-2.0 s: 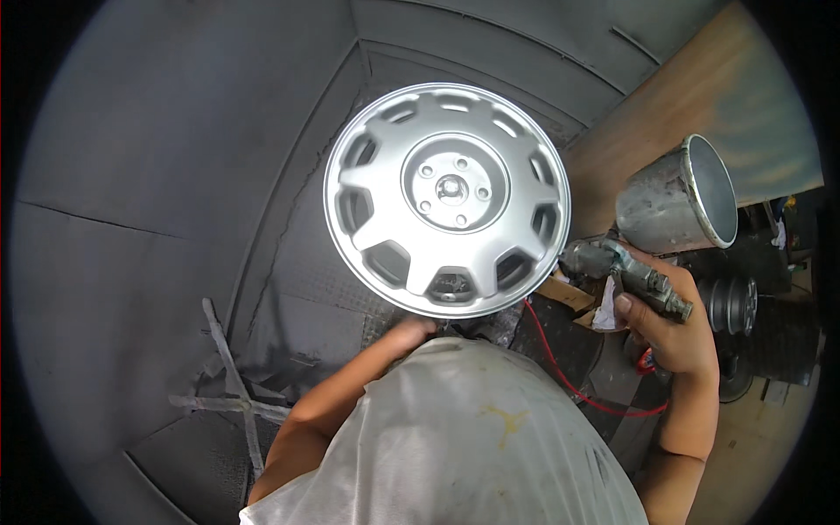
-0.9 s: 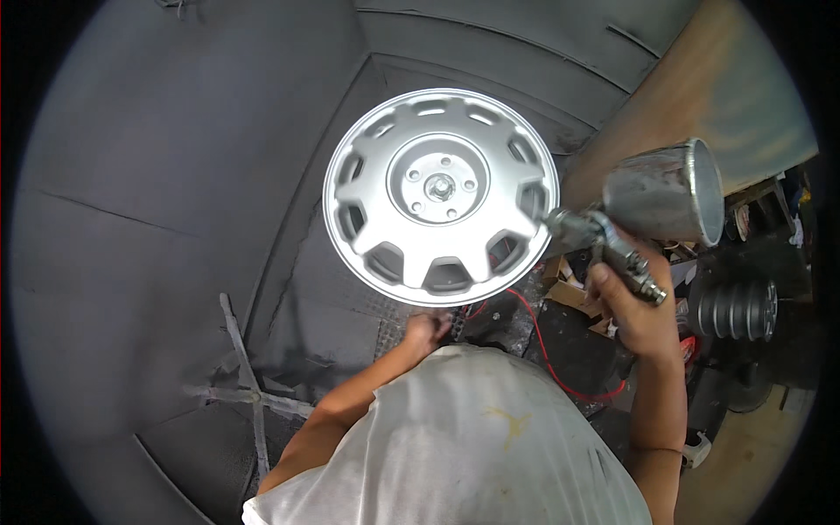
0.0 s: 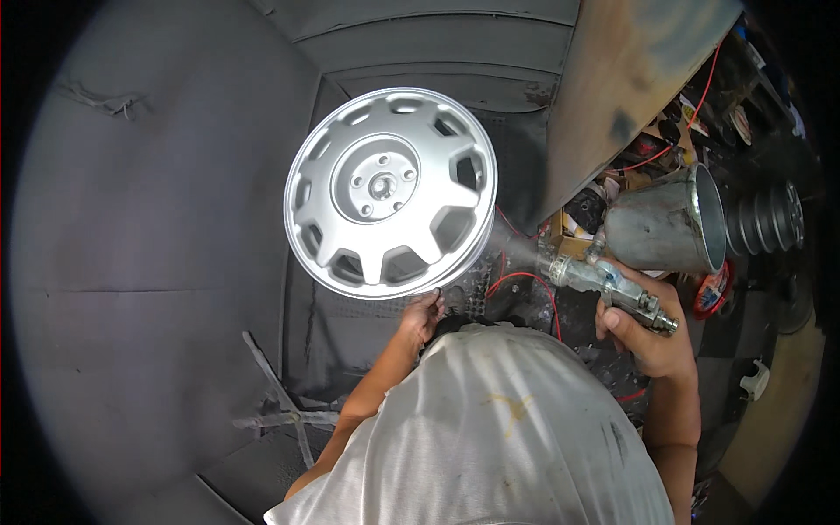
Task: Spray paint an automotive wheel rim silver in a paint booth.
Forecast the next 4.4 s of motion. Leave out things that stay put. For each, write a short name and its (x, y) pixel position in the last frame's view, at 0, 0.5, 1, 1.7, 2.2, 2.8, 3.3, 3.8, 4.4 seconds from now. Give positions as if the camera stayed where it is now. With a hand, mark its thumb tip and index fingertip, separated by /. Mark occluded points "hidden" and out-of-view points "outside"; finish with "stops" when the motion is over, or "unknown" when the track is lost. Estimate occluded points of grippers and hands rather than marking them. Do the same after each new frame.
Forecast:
silver wheel rim: (390, 193) (394, 188) (413, 180) (424, 164) (428, 165) (416, 172) (427, 169) (451, 164) (418, 169)
metal spray gun with paint cup: (617, 269) (594, 272) (648, 173) (651, 193) (692, 179) (691, 244) (669, 267) (659, 276) (627, 272)
red air hose: (549, 291) (513, 250) (530, 241) (575, 222) (602, 245) (624, 266) (621, 251) (611, 260) (534, 257)
left hand: (435, 291)/(437, 291) (431, 290)/(434, 288) (364, 265)/(374, 258) (426, 274)/(433, 273) (405, 256)/(415, 249) (439, 289)/(443, 286) (457, 279)/(460, 273) (496, 322)/(495, 312) (443, 289)/(441, 276)
right hand: (608, 314)/(599, 262) (587, 327)/(576, 277) (634, 216)/(631, 179) (644, 235)/(631, 202) (680, 205)/(676, 175) (677, 268)/(673, 235) (661, 290)/(654, 264) (648, 298)/(642, 272) (621, 309)/(606, 275)

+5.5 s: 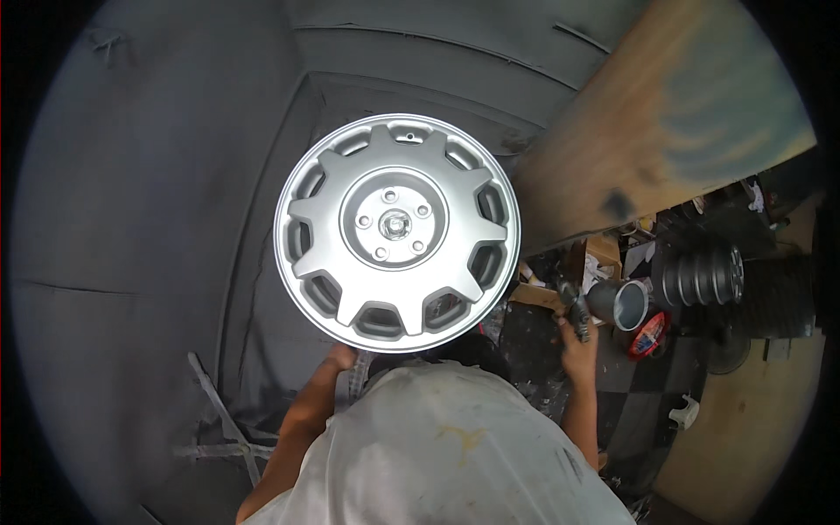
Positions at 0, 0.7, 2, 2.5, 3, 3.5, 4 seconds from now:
metal spray gun with paint cup: (588, 306) (526, 312) (506, 423) (638, 324) (670, 153) (529, 205) (486, 20)
red air hose: hidden (459, 295) (538, 431) (653, 417) (625, 381) (653, 371) (607, 320)
left hand: (355, 348)/(358, 343) (464, 392)/(456, 380) (555, 475)/(556, 474) (508, 464)/(507, 462) (520, 464)/(518, 465) (467, 449)/(463, 447) (501, 454)/(498, 453)
right hand: (562, 320)/(567, 303) (534, 335)/(529, 327) (522, 448)/(507, 442) (634, 396)/(631, 380) (678, 220)/(672, 211) (563, 290)/(561, 279) (487, 70)/(500, 76)

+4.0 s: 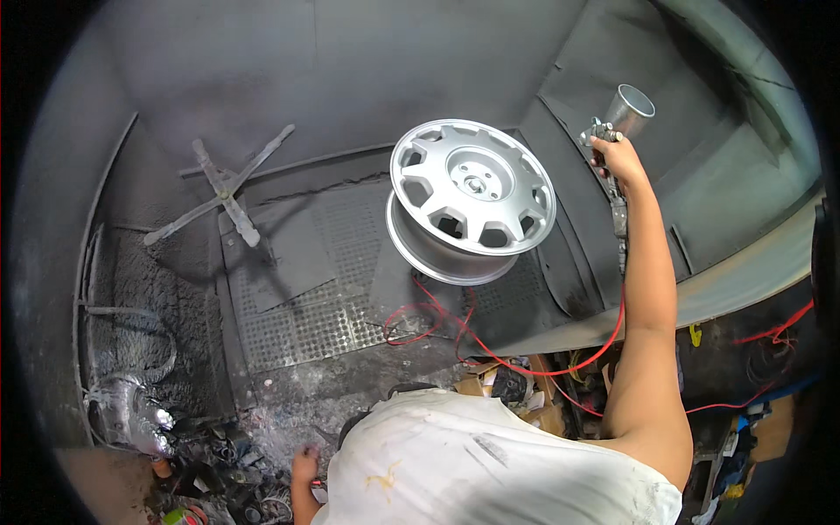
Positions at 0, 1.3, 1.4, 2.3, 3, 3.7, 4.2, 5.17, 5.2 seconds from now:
metal spray gun with paint cup: (609, 133) (648, 287) (615, 323) (113, 395) stops
red air hose: (538, 373) (474, 469) (457, 501) (225, 468) (241, 504) (279, 482) (317, 435) (321, 414) (322, 411)
left hand: (317, 447)/(314, 446) (286, 461)/(288, 461) (281, 456)/(282, 453) outside (418, 493)/(424, 492) (331, 513)/(330, 511) (366, 506)/(355, 498) (354, 420)/(348, 414) (356, 416)/(349, 410)
right hand: (590, 138)/(594, 146) (626, 297)/(626, 295) (593, 330)/(594, 325) (118, 380)/(124, 380) (94, 377)/(101, 385) (248, 430)/(245, 424) (366, 389)/(367, 378) (430, 352)/(435, 358) (434, 347)/(438, 353)

